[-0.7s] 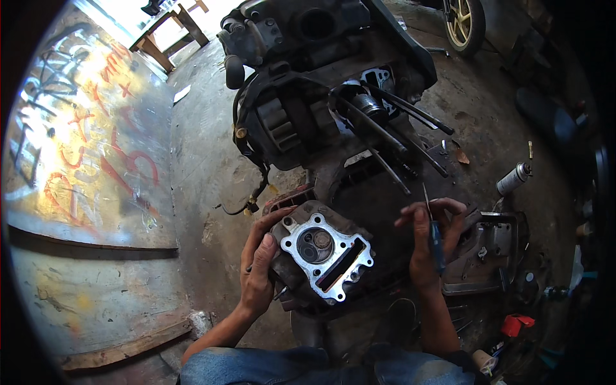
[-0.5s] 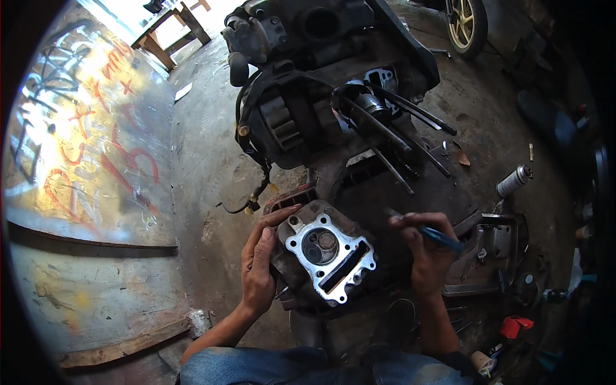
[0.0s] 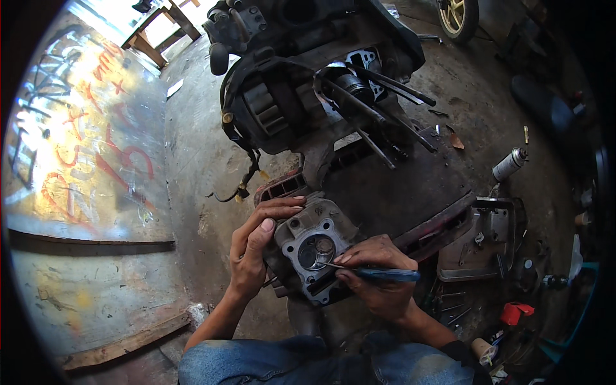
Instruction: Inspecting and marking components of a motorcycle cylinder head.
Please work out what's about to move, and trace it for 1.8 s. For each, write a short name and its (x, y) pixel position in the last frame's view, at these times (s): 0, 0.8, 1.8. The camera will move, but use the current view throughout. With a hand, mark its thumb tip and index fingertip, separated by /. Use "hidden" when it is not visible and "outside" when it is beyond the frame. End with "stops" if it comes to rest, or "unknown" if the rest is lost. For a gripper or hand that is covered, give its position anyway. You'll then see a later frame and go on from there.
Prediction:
blue-handled screwdriver: (373, 272) (376, 259) (376, 259)
left hand: (268, 222)/(298, 211) (268, 216)/(299, 209) (275, 210)/(301, 210)
right hand: (336, 276)/(348, 262) (336, 264)/(343, 254) (339, 261)/(347, 252)

